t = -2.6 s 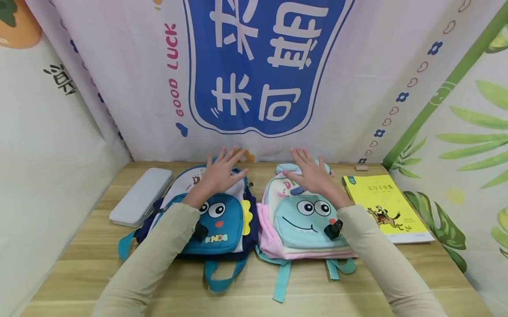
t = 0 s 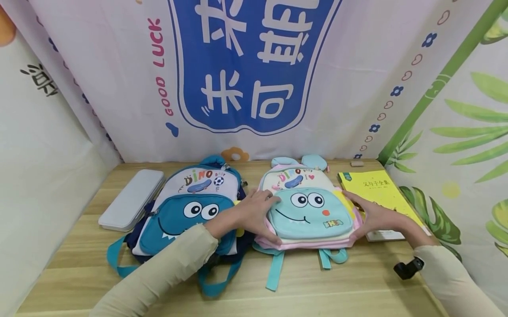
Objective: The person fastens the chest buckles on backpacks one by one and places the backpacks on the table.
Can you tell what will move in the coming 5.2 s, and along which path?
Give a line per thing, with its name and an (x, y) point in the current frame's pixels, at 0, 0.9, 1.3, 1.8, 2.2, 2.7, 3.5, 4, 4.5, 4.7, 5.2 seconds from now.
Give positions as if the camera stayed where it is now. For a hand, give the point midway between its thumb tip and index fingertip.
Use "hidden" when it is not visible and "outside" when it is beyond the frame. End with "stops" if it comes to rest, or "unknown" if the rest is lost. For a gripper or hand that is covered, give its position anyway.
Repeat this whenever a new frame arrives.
pink and mint dinosaur backpack: (306, 210) (306, 204) (310, 200) (316, 195) (313, 190) (304, 188) (287, 190) (280, 189) (272, 190) (268, 190) (261, 193)
left hand: (274, 218) (276, 220) (279, 222) (289, 221) (292, 217) (290, 212) (261, 146) (257, 151) (243, 154) (238, 156) (224, 161)
right hand: (338, 211) (338, 198) (340, 185) (334, 169) (316, 160) (288, 158) (261, 156) (270, 161) (283, 185) (286, 193) (290, 210)

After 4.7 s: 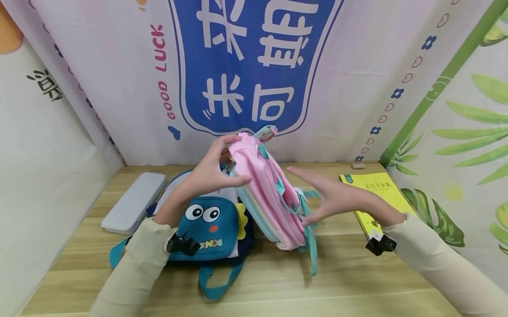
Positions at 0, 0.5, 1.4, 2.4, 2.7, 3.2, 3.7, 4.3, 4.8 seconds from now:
pink and mint dinosaur backpack: (269, 193) (262, 196) (282, 201) (304, 202) stops
left hand: (239, 158) (225, 163) (240, 192) (263, 209) (266, 212) (269, 217) (275, 205) (310, 199) (321, 209)
right hand: (287, 195) (291, 213) (308, 219) (331, 216) stops

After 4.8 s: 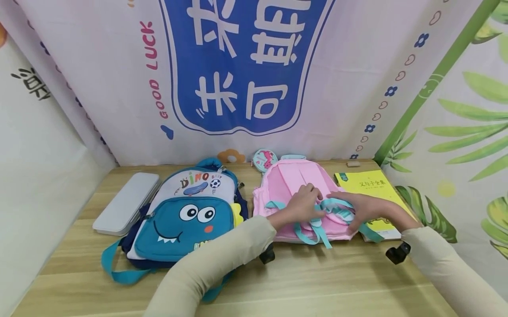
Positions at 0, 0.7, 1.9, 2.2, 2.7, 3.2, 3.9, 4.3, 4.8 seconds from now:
left hand: (315, 207) (316, 208) (306, 208) (301, 208) (298, 208) (296, 207) stops
right hand: (327, 214) (328, 213) (328, 214) (328, 214) (330, 214) (321, 212) (312, 212) (313, 212) (315, 208)

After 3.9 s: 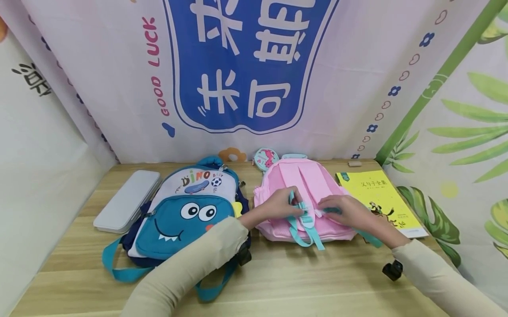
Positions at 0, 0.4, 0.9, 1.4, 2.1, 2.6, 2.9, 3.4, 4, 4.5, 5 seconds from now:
left hand: (295, 208) (297, 208) (294, 207) (296, 201) (298, 201) (299, 200) stops
right hand: (314, 212) (314, 212) (316, 208) (318, 200) stops

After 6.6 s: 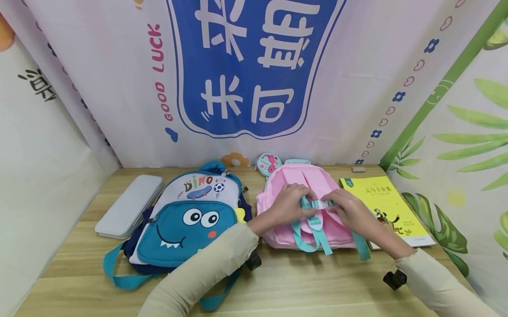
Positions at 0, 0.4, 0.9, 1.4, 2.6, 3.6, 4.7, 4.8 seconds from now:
left hand: (309, 206) (308, 208) (306, 212) (304, 213) (233, 191) (164, 212) (153, 228) (154, 228)
right hand: (318, 205) (316, 207) (317, 210) (316, 212) (274, 188) (232, 227) (233, 238) (234, 237)

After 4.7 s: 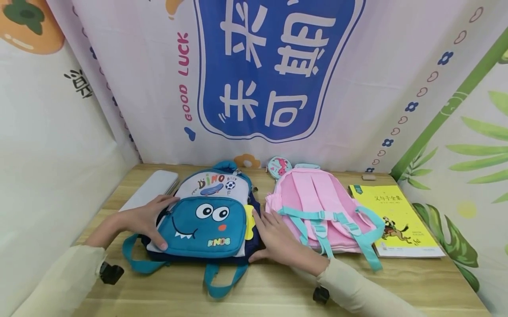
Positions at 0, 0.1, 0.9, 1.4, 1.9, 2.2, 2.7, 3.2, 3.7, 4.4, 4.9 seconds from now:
teal and navy dinosaur backpack: (204, 217) (204, 217) (209, 214) (218, 211) (233, 206) (239, 202) (246, 197) (244, 199) (238, 199) (227, 197) (214, 193)
left hand: (169, 219) (169, 219) (176, 217) (183, 218) (202, 216) (209, 214) (222, 213) (214, 201) (212, 152) (204, 159) (182, 158)
right hand: (242, 233) (243, 233) (246, 214) (248, 202) (255, 180) (251, 170) (239, 161) (230, 161) (219, 162) (219, 170) (229, 187)

